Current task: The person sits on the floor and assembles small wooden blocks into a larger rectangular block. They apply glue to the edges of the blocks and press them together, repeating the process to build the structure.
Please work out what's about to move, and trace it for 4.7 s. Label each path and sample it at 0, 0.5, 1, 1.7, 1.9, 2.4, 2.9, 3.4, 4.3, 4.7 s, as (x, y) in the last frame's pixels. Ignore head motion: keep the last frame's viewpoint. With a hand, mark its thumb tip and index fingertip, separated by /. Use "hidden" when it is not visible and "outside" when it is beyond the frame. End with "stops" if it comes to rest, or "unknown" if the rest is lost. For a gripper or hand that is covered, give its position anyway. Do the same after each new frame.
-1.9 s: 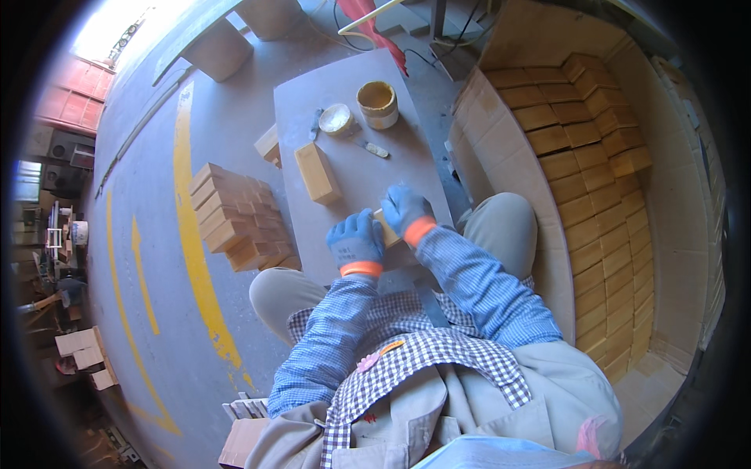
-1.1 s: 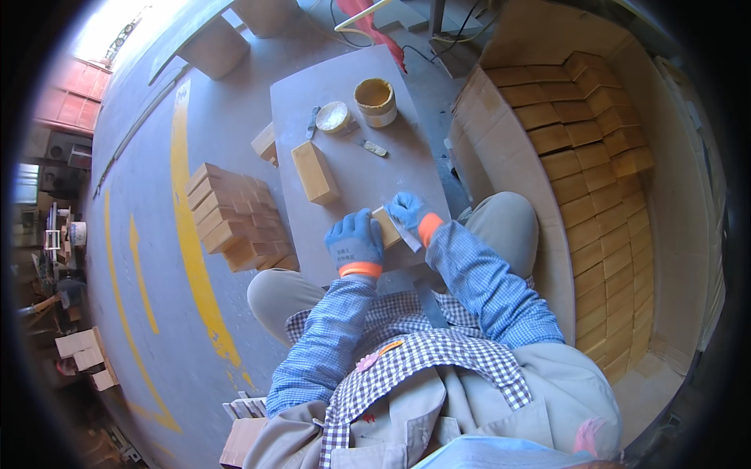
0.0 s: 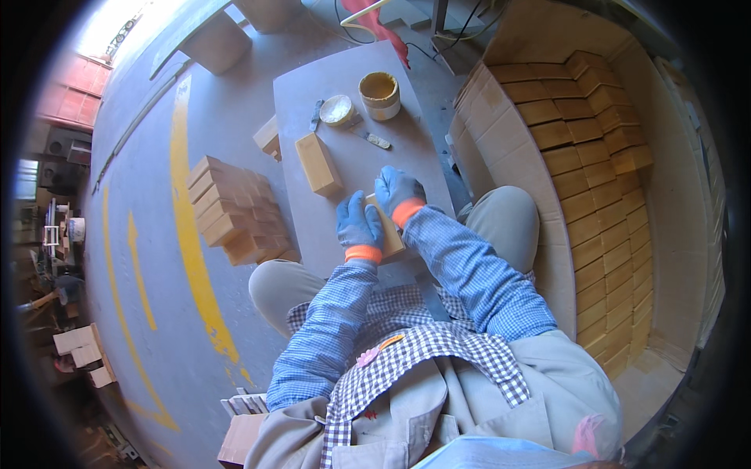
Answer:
wooden block: (384, 227) (383, 225) (381, 224) (380, 217) (380, 219) (382, 220) (382, 219) (401, 223) (296, 263) (280, 258)
gray sandpaper strip: (409, 248) (395, 217) (403, 233) (417, 248) (413, 253) (409, 236) (402, 222) (429, 256) (424, 232) (423, 234)
left hand: (370, 206)/(359, 193) (367, 206)/(357, 194) (366, 206)/(356, 194) (373, 214)/(360, 198) (377, 211)/(367, 203) (377, 212)/(369, 204) (376, 211)/(368, 204) (392, 242)/(381, 215) (283, 265)/(283, 262) (250, 256)/(242, 250)
right hand: (381, 183)/(388, 188) (382, 194)/(388, 201) (385, 205)/(392, 212) (402, 219)/(409, 226) (398, 211)/(405, 216) (395, 207)/(401, 216) (392, 200)/(399, 210) (425, 226)/(420, 228) (419, 201)/(416, 205) (423, 206)/(421, 211)

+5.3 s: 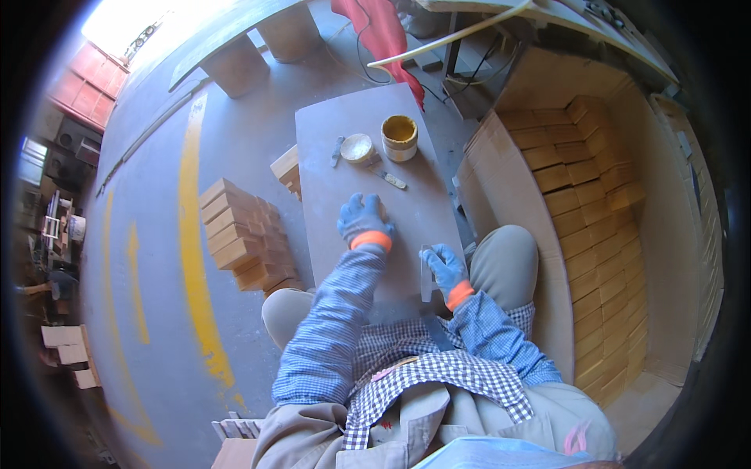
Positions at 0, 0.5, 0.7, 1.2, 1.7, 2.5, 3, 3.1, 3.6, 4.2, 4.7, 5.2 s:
wooden block: (370, 218) (376, 259) (377, 259) (379, 260) (377, 259) (364, 256) (376, 250) (375, 250) (379, 251) (379, 252) (373, 257) (375, 260)
gray sandpaper strip: (426, 277) (410, 294) (413, 298) (414, 297) (415, 295) (413, 278) (416, 282) (413, 277) (399, 252) (417, 283) (411, 287) hidden
left hand: (390, 220)/(371, 201) (363, 235)/(353, 233) (363, 234)/(356, 231) (363, 235)/(358, 232) (363, 236)/(358, 233) (356, 265)/(333, 254) (372, 246)/(363, 238) (373, 246)/(364, 238) (375, 247)/(366, 240) (373, 245)/(364, 236) (360, 245)/(344, 229) (359, 243)/(351, 232)
right hand: (425, 253)/(423, 257) (398, 268)/(402, 272) (401, 271)/(405, 273) (396, 261)/(400, 264) (391, 262)/(399, 268) (401, 253)/(405, 258) (397, 251)/(402, 254) (387, 237)/(393, 240) (385, 233)/(390, 239) (394, 259)/(401, 265) (398, 262)/(401, 265) (370, 221)/(374, 224)

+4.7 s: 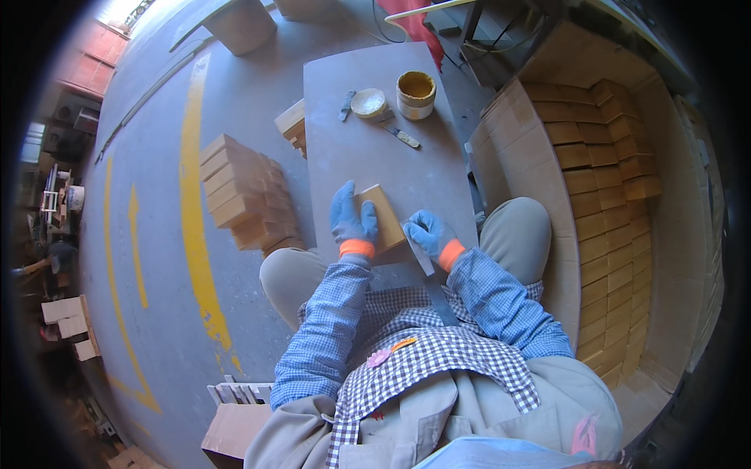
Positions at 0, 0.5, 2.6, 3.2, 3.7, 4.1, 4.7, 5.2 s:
wooden block: (380, 218) (382, 223) (376, 214) (378, 213) (379, 212) (370, 211) (368, 206) (368, 205)
gray sandpaper strip: (419, 252) hidden hidden (411, 211) (427, 233) (394, 212) stops
small putty knife: (404, 136) (404, 136) (404, 136) (404, 136) (404, 136) (398, 133) (410, 186) (388, 192)
left hand: (367, 205)/(350, 187) (366, 202)/(358, 190) (363, 210)/(355, 200) (365, 210)/(356, 201) (364, 209)/(356, 199) (380, 233)/(341, 207) (380, 226)/(343, 203) (381, 226)/(345, 201)
right hand: (405, 225)/(409, 229) (379, 180)/(383, 183) (382, 182)/(386, 184) (390, 197)/(397, 204) (404, 216)/(411, 224) (403, 140)/(410, 129) (424, 193)/(415, 189) (411, 211)/(392, 195)

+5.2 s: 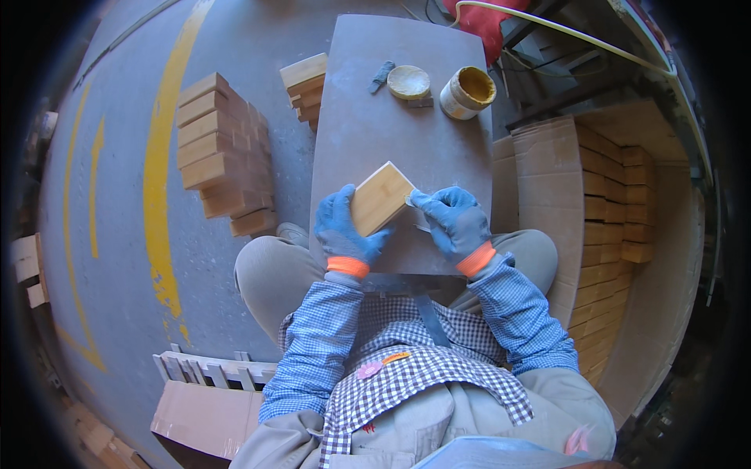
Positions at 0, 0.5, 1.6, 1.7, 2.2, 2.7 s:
wooden block: (379, 199) (382, 199) (384, 200) (385, 200) (387, 202) (395, 211)
small putty knife: (417, 197) (411, 199) (416, 198) (412, 196) (416, 205) (462, 183)
left hand: (388, 226)/(354, 189) (390, 225)/(355, 188) (390, 225)/(358, 192) (391, 225)/(359, 192) (388, 226)/(361, 191) (397, 239)/(370, 201)
right hand: (429, 219)/(414, 197) (431, 220)/(411, 198) (433, 219)/(420, 195) (428, 217)/(415, 192) (429, 226)/(417, 202) (464, 195)/(461, 175)

